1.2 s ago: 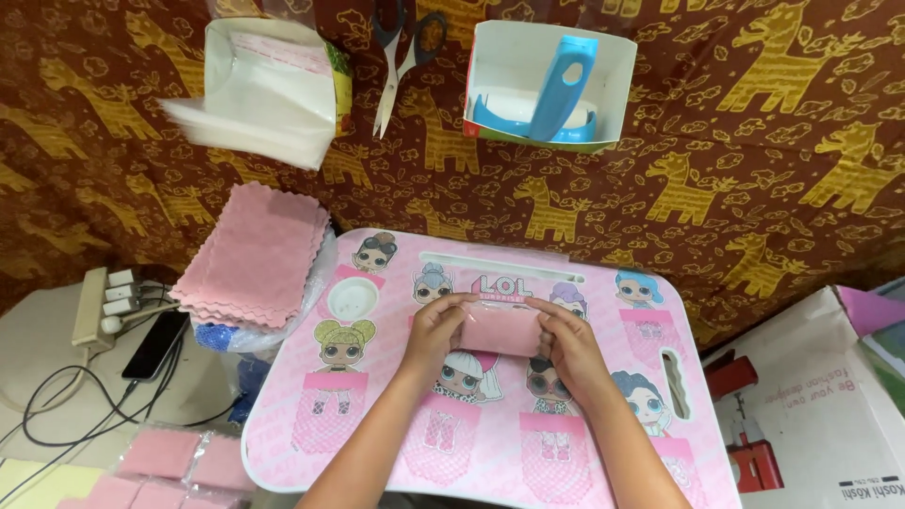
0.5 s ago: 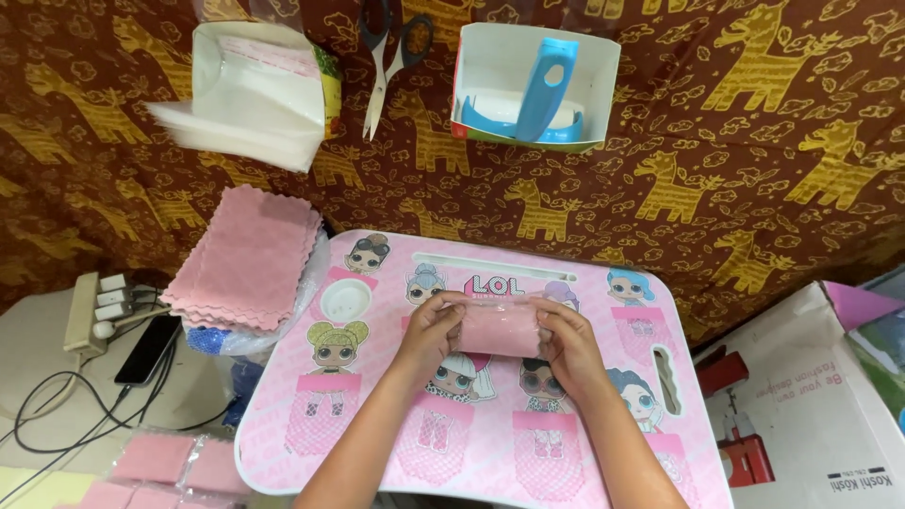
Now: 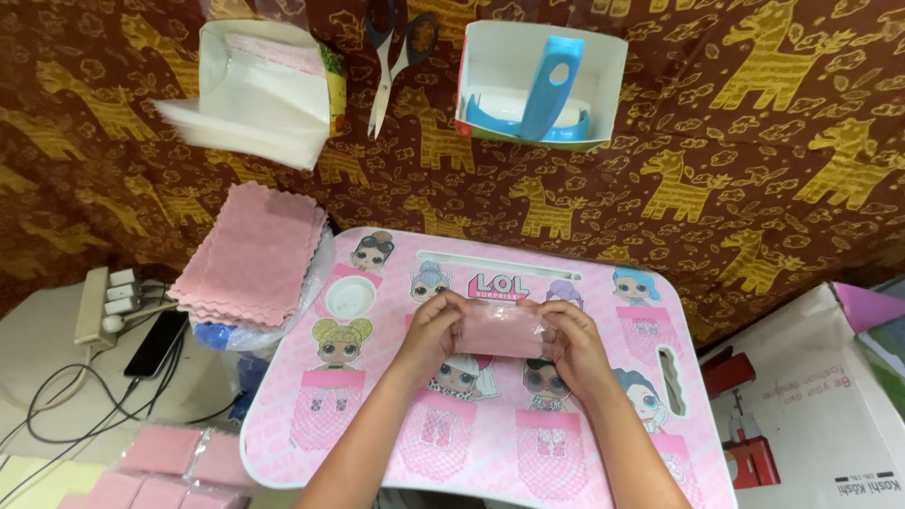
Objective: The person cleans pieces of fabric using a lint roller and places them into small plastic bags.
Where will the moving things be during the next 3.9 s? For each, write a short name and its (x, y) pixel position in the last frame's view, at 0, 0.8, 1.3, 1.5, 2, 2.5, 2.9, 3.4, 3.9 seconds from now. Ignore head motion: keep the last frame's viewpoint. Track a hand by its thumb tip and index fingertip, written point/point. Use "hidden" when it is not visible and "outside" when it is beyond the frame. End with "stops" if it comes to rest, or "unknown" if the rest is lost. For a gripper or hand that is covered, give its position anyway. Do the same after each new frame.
pink cloth in a small clear plastic bag: (501, 329) (497, 306) (507, 304) (506, 301) (506, 305) (508, 312) (505, 308) (491, 308) (282, 392)
left hand: (460, 311)/(467, 312) (469, 315)/(448, 263) (492, 329)/(503, 297) (490, 320)/(498, 289) (484, 313)/(494, 298) (492, 327)/(493, 310) (491, 320)/(484, 301) (471, 316)/(464, 296) (267, 421)/(259, 407)
right hand: (544, 311)/(537, 307) (532, 324)/(534, 291) (533, 323)/(537, 290) (536, 313)/(532, 283) (513, 332)/(530, 287) (531, 323)/(543, 286) (519, 325)/(537, 287) (530, 334)/(537, 285) (546, 307)/(551, 278)

